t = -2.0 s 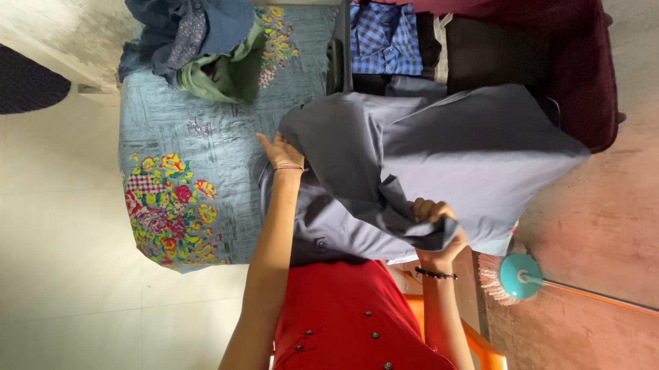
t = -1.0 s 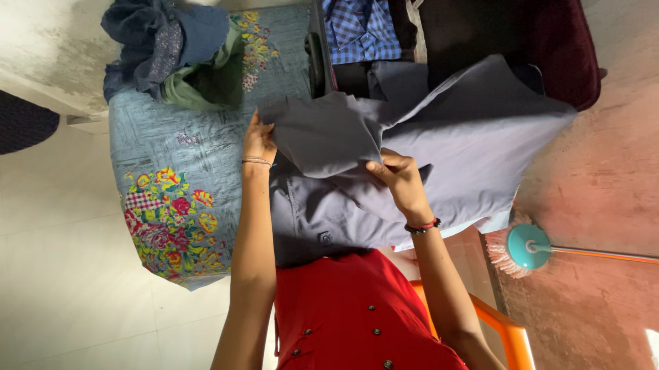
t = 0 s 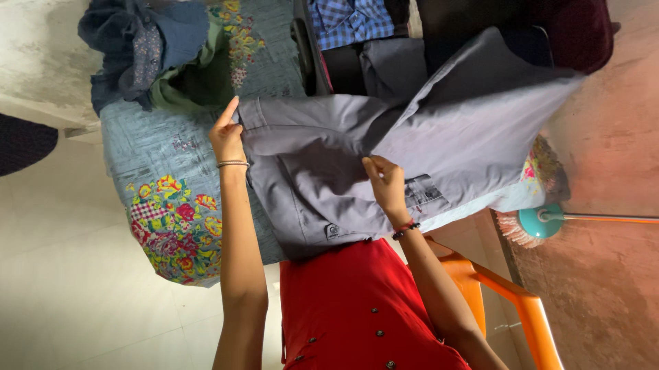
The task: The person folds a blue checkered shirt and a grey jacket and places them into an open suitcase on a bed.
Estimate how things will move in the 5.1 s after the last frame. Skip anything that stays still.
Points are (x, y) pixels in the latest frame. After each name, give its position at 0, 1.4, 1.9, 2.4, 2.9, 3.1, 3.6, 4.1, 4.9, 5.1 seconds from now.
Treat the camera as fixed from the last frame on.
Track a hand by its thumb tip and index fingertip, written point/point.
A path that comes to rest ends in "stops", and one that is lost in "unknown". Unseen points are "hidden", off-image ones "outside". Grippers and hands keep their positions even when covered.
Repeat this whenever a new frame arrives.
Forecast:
grey jacket: (391, 154) (429, 145) (474, 148) (460, 148) (450, 147) (447, 148) (448, 153) (422, 157) (392, 161) (382, 158)
left hand: (243, 130)/(235, 101) (397, 114)/(396, 110) (413, 150)/(413, 147) (470, 135)/(468, 130) (477, 140)/(476, 105) (468, 145)/(470, 112) (378, 168)/(378, 152) (365, 180)/(360, 172) (256, 111)/(256, 125) (242, 111)/(242, 119)
right hand: (366, 157)/(371, 167) (522, 52)/(518, 51) (612, 126)/(606, 117) (602, 74)/(617, 59) (599, 58)/(625, 41) (597, 54)/(621, 37) (529, 99)/(547, 82) (450, 137)/(432, 115) (372, 156)/(371, 134) (366, 130)/(361, 113)

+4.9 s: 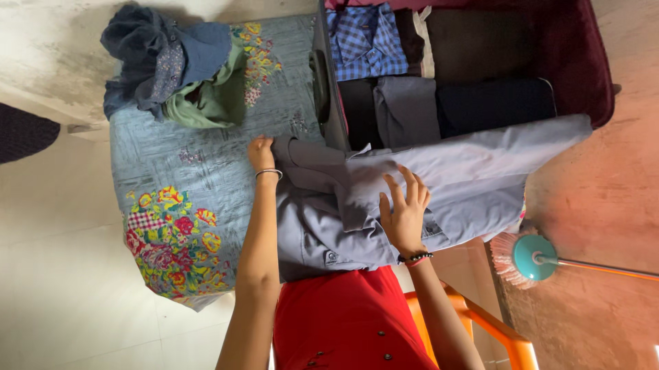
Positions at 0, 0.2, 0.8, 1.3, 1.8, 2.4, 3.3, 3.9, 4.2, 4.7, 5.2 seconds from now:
grey jacket: (402, 197) (393, 195) (391, 198) (386, 200) (385, 200) (391, 213) (391, 212) (390, 219) (393, 215) (414, 215) (399, 207)
left hand: (270, 134)/(269, 147) (257, 134)/(257, 142) (253, 133)/(254, 132) (258, 148)/(253, 142) (279, 218)/(266, 211) (289, 228)/(284, 231) (294, 243)/(289, 250) (372, 258)/(375, 249) (436, 259)/(440, 250) (383, 206)/(390, 191) (333, 182)/(341, 162)
right hand: (385, 194)/(387, 175) (383, 171)/(379, 154) (376, 149)/(373, 150) (375, 147)/(374, 148) (380, 155)/(376, 142) (375, 185)/(374, 182) (447, 245)/(454, 241) (489, 227)/(487, 227) (519, 218)/(519, 223) (512, 185)/(522, 171) (489, 172)/(488, 167)

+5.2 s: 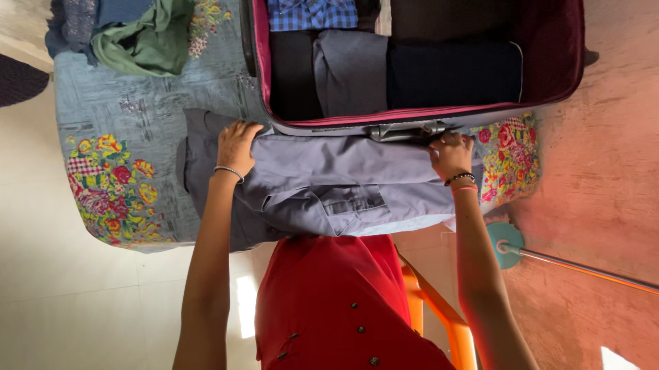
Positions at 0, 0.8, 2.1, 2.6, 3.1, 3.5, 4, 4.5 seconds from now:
grey jacket: (324, 183) (318, 172) (320, 168) (323, 174) (306, 174) (289, 171) (308, 171) (286, 174)
left hand: (250, 150)/(258, 128) (233, 122)/(231, 116) (205, 178)/(195, 170) (237, 205)/(234, 211) (222, 215)/(211, 206) (254, 225)/(255, 212) (201, 185)/(200, 170) (240, 161)/(249, 147)
right hand: (433, 153)/(433, 146) (499, 117)/(491, 113) (333, 185)/(334, 170) (295, 214)/(299, 207) (295, 214)/(299, 206) (259, 225)/(274, 195) (296, 230)/(296, 228) (216, 246)/(216, 222)

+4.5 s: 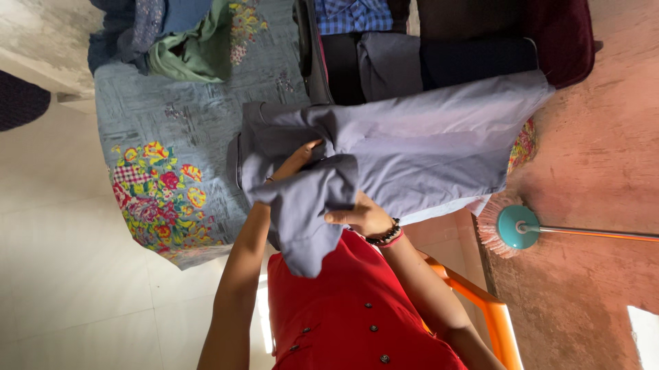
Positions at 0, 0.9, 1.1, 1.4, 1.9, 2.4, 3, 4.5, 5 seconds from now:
grey jacket: (371, 154) (395, 154) (412, 139) (424, 137) (431, 133) (427, 137) (424, 140) (371, 155) (362, 154)
left hand: (312, 150)/(314, 138) (308, 115)/(306, 108) (399, 136)/(405, 121) (447, 117)/(453, 90) (450, 121)/(456, 88) (447, 118)/(457, 90) (413, 122)/(416, 93) (242, 118)/(233, 107) (224, 111)/(212, 100)
right hand: (331, 218)/(326, 197) (487, 133)/(469, 123) (498, 131)/(471, 118) (563, 127)/(527, 91) (555, 92)/(572, 90) (559, 102)/(563, 102) (485, 101)/(495, 82) (330, 210)/(326, 194) (321, 217)/(315, 196)

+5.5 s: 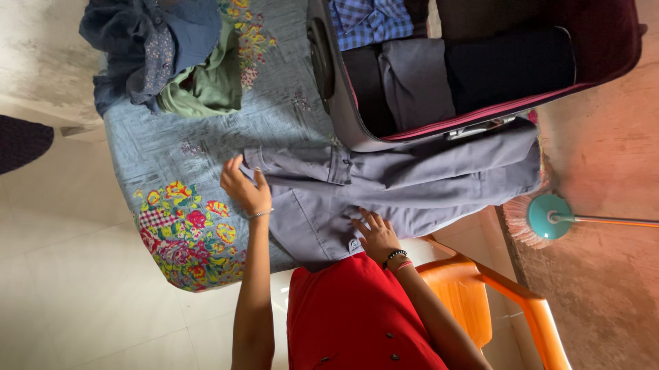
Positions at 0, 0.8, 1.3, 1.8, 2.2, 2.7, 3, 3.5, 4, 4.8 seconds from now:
grey jacket: (386, 190) (392, 181) (408, 181) (410, 180) (414, 180) (415, 177) (420, 178) (425, 182) (414, 187) (391, 191)
left hand: (261, 170)/(243, 157) (361, 194)/(370, 184) (374, 186)/(377, 177) (379, 196)/(375, 188) (429, 204)/(427, 202) (485, 199)/(517, 185) (486, 188)/(498, 175) (463, 183)/(474, 170) (331, 177)/(339, 150) (287, 172)/(283, 159)
right hand: (360, 240)/(353, 219) (460, 203)/(472, 181) (498, 174)/(500, 166) (534, 153)/(549, 141) (543, 157)/(542, 153) (533, 184)/(530, 178) (525, 192)/(561, 182) (531, 180)/(524, 173) (512, 159)/(506, 153) (475, 165)/(471, 142)

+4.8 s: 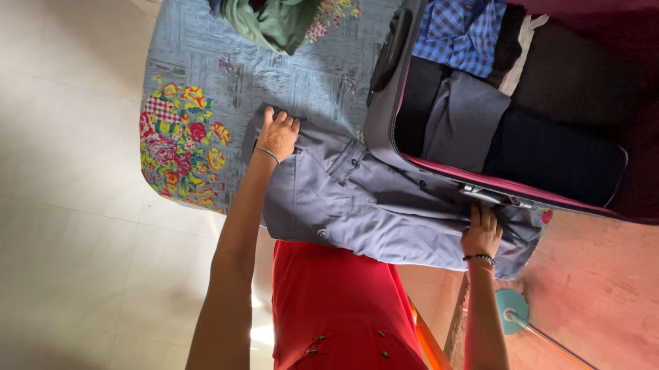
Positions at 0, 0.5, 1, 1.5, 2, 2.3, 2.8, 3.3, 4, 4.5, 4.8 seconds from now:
grey jacket: (376, 206) (382, 207) (388, 241) (411, 245) (410, 223) (422, 216) (418, 221) (440, 226) (445, 221) (434, 220) (465, 232)
left hand: (293, 133)/(297, 119) (306, 168)/(301, 160) (302, 214)/(293, 208) (307, 189)/(297, 177) (315, 153)/(304, 145) (330, 151)/(325, 141) (424, 228)/(437, 213) (471, 228)/(482, 216) (552, 238)/(576, 247) (568, 254)/(584, 253) (582, 249)/(588, 237)
right hand: (466, 227)/(475, 205) (460, 227)/(472, 211) (475, 302)/(479, 287) (519, 269)/(524, 259) (544, 239)/(546, 236) (552, 227)/(567, 225) (558, 292)/(569, 289) (566, 237)/(573, 237) (533, 271)/(524, 261) (512, 278)/(513, 276) (578, 287)/(580, 283)

